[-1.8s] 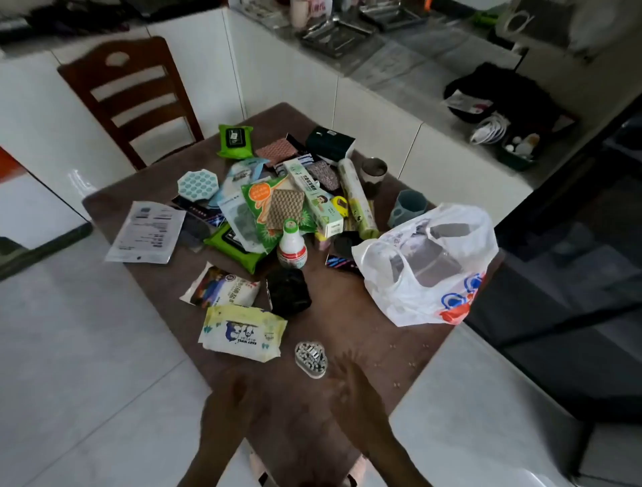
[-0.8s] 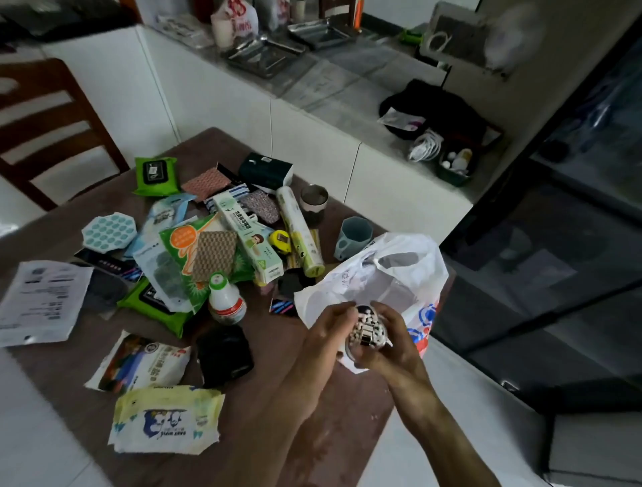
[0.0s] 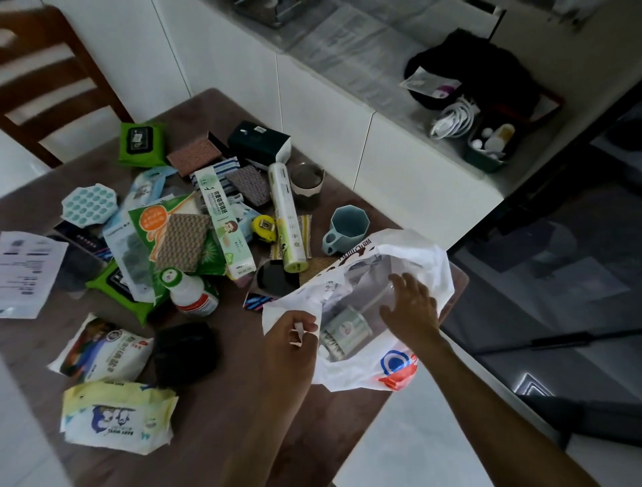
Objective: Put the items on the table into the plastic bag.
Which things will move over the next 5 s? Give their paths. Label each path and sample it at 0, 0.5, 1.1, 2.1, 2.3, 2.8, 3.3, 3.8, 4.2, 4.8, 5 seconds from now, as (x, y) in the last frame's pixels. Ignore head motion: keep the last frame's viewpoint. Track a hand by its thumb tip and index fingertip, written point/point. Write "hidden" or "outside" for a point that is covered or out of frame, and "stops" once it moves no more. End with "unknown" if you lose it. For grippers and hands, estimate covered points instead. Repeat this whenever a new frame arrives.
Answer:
white plastic shopping bag: (361, 306) (364, 312) (361, 321) (356, 309) (359, 311) (365, 312) (373, 315) (384, 309) (384, 309) (384, 309) (363, 318)
blue mug: (347, 228) (347, 228) (348, 232) (387, 263) (389, 265) (394, 268) stops
yellow baby wipes pack: (118, 416) (118, 416) (118, 416) (118, 416) (118, 416) (118, 416) (118, 416) (105, 414) (82, 403) (300, 316) (361, 308)
left hand: (307, 338)/(316, 329) (289, 350)/(294, 330) (273, 351)/(265, 323) (288, 343)/(286, 300) (295, 347)/(289, 301) (302, 350)/(303, 305) (303, 353)/(299, 316) (184, 401)/(146, 370) (105, 418)/(104, 411) (332, 378)/(343, 386) (302, 359)/(252, 326)
right hand: (380, 306)/(389, 278) (363, 313)/(377, 297) (340, 245)/(343, 236) (392, 279)/(383, 258) (398, 290)/(391, 254) (399, 312)/(401, 274) (392, 339)/(402, 316) (200, 420)/(200, 411) (232, 401)/(235, 388) (327, 304)/(325, 289) (373, 305)/(379, 264)

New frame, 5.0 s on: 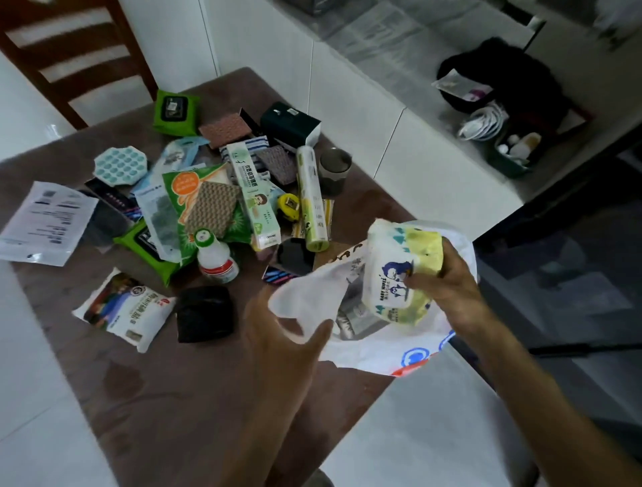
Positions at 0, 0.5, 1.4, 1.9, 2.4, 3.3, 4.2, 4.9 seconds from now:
white plastic shopping bag: (376, 301) (374, 296) (372, 300) (379, 292) (375, 292) (378, 300) (398, 274) (393, 266)
yellow baby wipes pack: (401, 271) (367, 298) stops
green cling film roll: (312, 198) (312, 198) (408, 191) (358, 262) (366, 279) stops
long white and green box: (253, 195) (253, 195) (253, 195) (253, 195) (253, 195) (420, 215) (383, 259) (359, 260)
left hand: (327, 324)/(282, 288) (294, 299)/(300, 296) (291, 280)/(302, 276) (305, 282)/(315, 268) (292, 290)/(299, 275) (286, 298)/(295, 287) (310, 273)/(317, 240) (318, 264)/(320, 224)
right hand: (399, 281)/(408, 244) (357, 298)/(345, 293) (464, 176)/(473, 175) (339, 299)/(333, 258) (295, 216)/(300, 209) (425, 192)/(440, 157) (315, 307)/(304, 273) (381, 272)/(378, 244)

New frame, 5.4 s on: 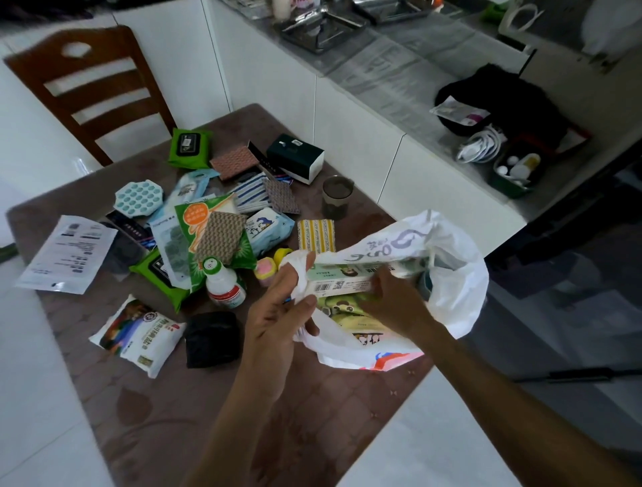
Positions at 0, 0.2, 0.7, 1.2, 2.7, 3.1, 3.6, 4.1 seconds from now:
white plastic shopping bag: (391, 293) (392, 297) (403, 300) (392, 296) (397, 302) stops
long white and green box: (356, 278) (356, 277) (372, 293) (360, 294) stops
black garbage bag roll: (213, 338) (213, 338) (213, 338) (213, 338) (401, 310) (407, 302) stops
white bottle with green cap: (223, 283) (223, 283) (223, 283) (223, 283) (223, 283) (223, 283) (225, 291) (317, 210)
left hand: (318, 295)/(303, 260) (313, 300)/(294, 264) (320, 301)/(317, 260) (270, 312)/(281, 304) (324, 298)/(277, 262) (317, 315)/(309, 308) (226, 278)/(214, 266) (297, 191)/(282, 173)
right hand: (361, 303)/(375, 287) (374, 326)/(364, 293) (397, 309)/(404, 296) (358, 274)/(359, 268) (399, 334)/(384, 284) (415, 321)/(404, 270) (390, 315)/(382, 298) (358, 274)/(380, 198)

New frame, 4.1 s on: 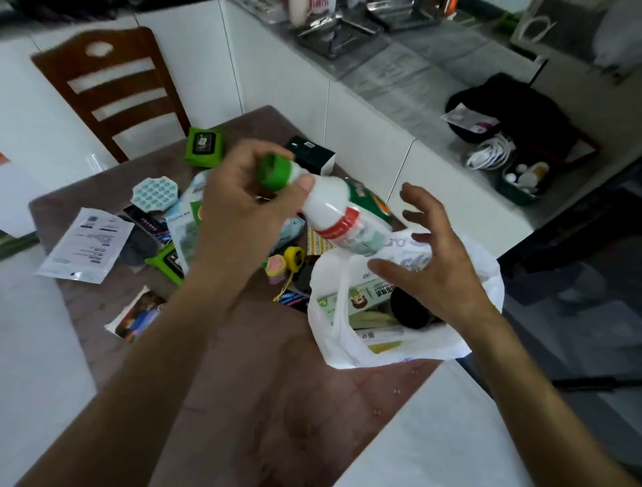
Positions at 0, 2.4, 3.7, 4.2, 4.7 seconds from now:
white plastic shopping bag: (401, 301) (401, 301) (401, 301) (406, 240) (403, 248)
white bottle with green cap: (336, 208) (370, 284) stops
yellow tape measure: (294, 257) (286, 256) (394, 261) (347, 254) (347, 254)
small pink and yellow jar: (276, 267) (262, 256) (349, 254) hidden hidden
left hand: (319, 190)/(306, 172) (281, 254)/(259, 248) (379, 284)/(376, 254) (317, 246)/(317, 239) (324, 238)/(332, 237)
right hand: (371, 270)/(394, 199) (295, 252)/(282, 242) (399, 272)/(395, 254) (367, 232)/(364, 224) (400, 222)/(399, 226)

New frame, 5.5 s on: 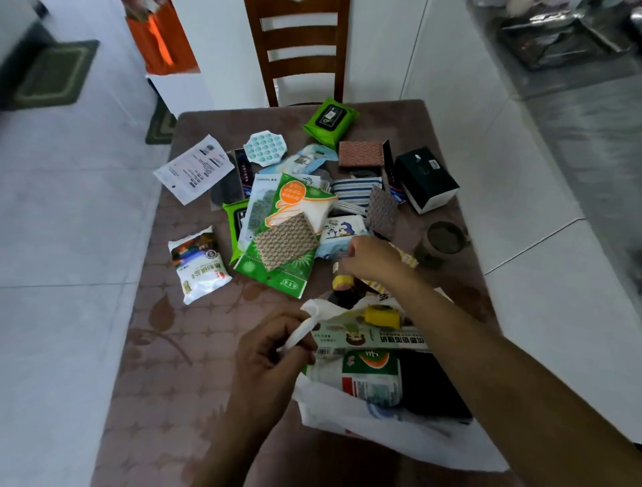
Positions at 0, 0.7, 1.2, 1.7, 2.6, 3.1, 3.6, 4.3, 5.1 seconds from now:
white plastic shopping bag: (386, 387) (407, 374) (359, 395) (349, 385) (361, 386) (371, 376) (384, 364) (379, 371) (342, 349)
small pink and yellow jar: (343, 275) (368, 310) (295, 386) (295, 386) (295, 386) (295, 386) (295, 386) (295, 386) hidden
packaged black eye mask: (346, 296) (346, 296) (346, 296) (332, 295) (355, 379) (372, 361) stops
tan sponge: hidden hidden hidden hidden hidden (409, 282) (401, 257) (417, 233) (323, 361)
yellow striped sponge: (399, 261) (399, 261) (399, 261) (399, 261) (399, 261) (399, 261) (381, 255) (400, 210) (273, 338)
left hand: (306, 354)/(314, 352) (296, 321)/(314, 299) (258, 340)/(265, 333) (249, 330)/(266, 306) (267, 340)/(271, 302) (285, 304)/(287, 289) (296, 302)/(297, 291) (275, 306)/(269, 275) (251, 308)/(247, 266)
right hand: (342, 261)/(354, 263) (356, 335)/(351, 300) (350, 288)/(347, 286) (339, 302)/(340, 287) (384, 405)/(412, 371) (387, 287)/(398, 273) (416, 272)/(418, 281) (408, 238)/(423, 226) (302, 250)/(287, 224)

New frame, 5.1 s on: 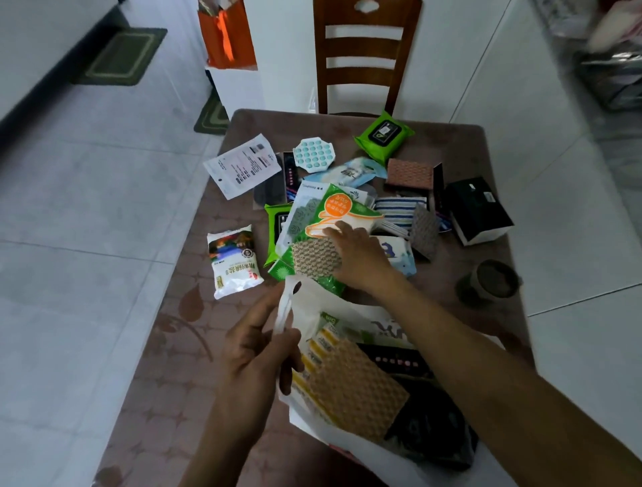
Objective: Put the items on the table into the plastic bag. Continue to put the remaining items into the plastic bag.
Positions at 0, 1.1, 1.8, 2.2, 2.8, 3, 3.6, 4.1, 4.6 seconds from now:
white plastic shopping bag: (381, 387) (434, 390) (428, 407) (401, 432) outside (401, 482) (402, 448) (443, 418) (408, 381)
olive-brown woven sponge: (319, 256) (460, 444) stops
gray-purple sponge: (424, 232) (440, 230) (458, 268) outside stops
left hand: (296, 328)/(298, 283) (327, 300)/(326, 307) (310, 311)/(319, 319) (294, 301)/(313, 313) (249, 277)/(280, 274) (250, 291)/(275, 276) (273, 318)/(281, 283) (397, 271)/(383, 254) (397, 307)/(413, 309)
right hand: (341, 267)/(329, 237) (418, 248)/(426, 220) (443, 270)/(436, 254) (450, 416)/(466, 358) outside (638, 374)/(641, 419) (497, 368)/(464, 347) (543, 234)/(532, 227) (496, 292)/(498, 286)

